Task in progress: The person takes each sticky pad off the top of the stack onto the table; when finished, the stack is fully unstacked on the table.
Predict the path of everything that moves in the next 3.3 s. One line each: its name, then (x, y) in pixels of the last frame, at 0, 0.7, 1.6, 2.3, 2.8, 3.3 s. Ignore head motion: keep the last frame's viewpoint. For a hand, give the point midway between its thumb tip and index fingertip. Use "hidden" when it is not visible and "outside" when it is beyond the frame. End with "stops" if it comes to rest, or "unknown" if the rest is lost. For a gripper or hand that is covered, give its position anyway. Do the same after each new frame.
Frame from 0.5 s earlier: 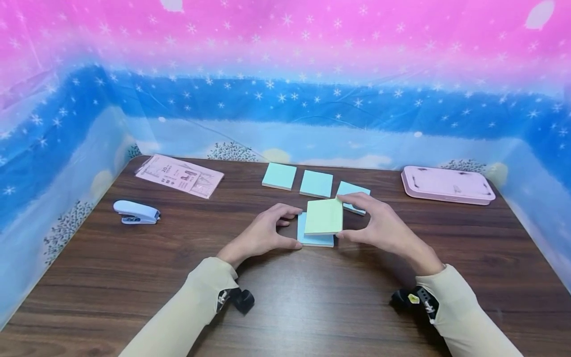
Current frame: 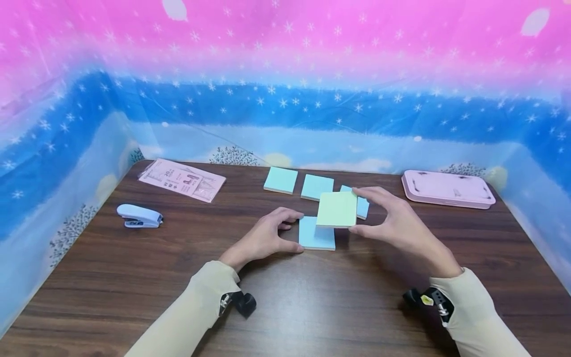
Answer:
yellow-green sticky note pad: (337, 209) (367, 211) (387, 224) (389, 229) (389, 231) hidden
right hand: (342, 207) (371, 209) (390, 221) (391, 229) (390, 233) unknown

